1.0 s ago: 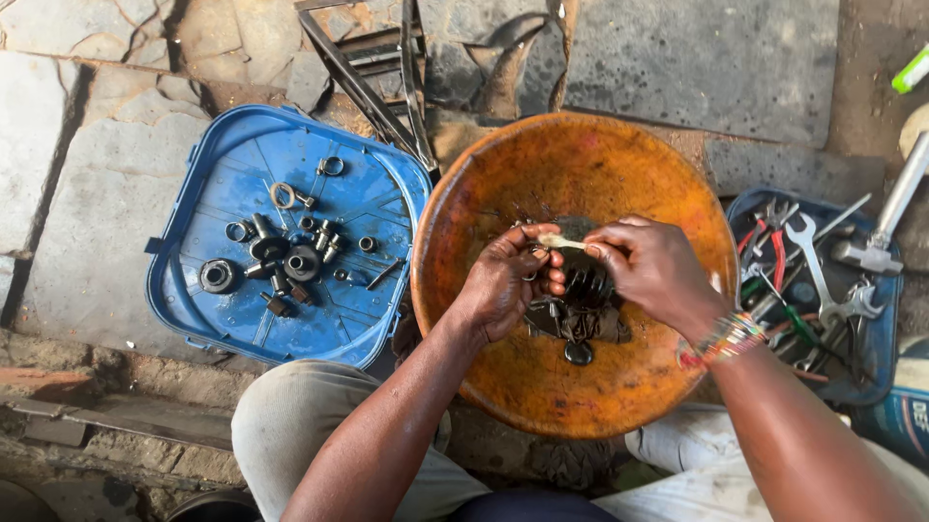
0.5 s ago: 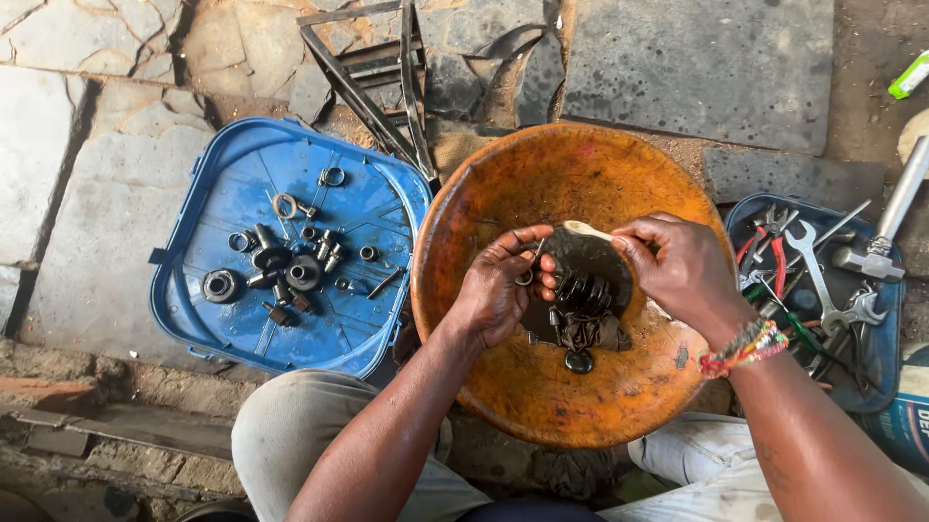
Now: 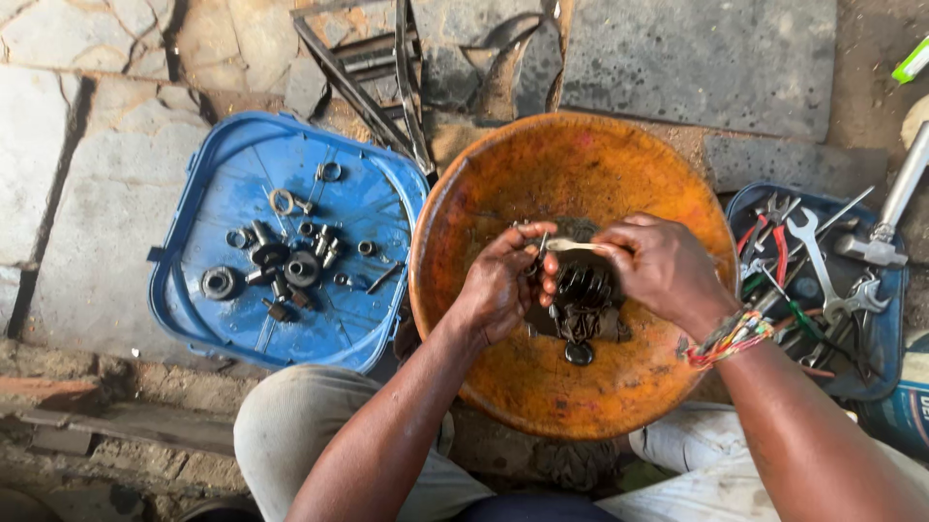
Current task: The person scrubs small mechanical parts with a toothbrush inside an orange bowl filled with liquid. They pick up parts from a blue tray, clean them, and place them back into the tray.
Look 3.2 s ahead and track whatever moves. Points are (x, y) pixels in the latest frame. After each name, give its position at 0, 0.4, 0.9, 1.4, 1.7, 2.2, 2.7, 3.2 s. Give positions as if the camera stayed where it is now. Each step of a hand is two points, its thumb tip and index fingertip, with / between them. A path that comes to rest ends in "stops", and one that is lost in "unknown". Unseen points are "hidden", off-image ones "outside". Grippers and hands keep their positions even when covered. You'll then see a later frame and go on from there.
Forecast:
cream-colored toothbrush: (595, 248) (619, 237) (599, 231) (618, 241) (626, 247) (652, 289) (744, 332) (744, 332)
small metal torsion spring: (536, 261) (527, 263) (527, 242) hidden hidden hidden hidden hidden
left hand: (527, 250)/(551, 231) (527, 240)/(548, 226) (529, 241)/(535, 218) (278, 218)/(275, 210) (266, 222)/(264, 208) (242, 196)/(246, 188) (303, 167)/(279, 139) (338, 123)/(318, 98)
right hand: (601, 247)/(599, 242) (621, 240)/(620, 238) (607, 233)/(611, 227) (629, 245)/(632, 240) (634, 252)/(639, 246) (664, 263)/(661, 246) (731, 299)/(719, 272) outside

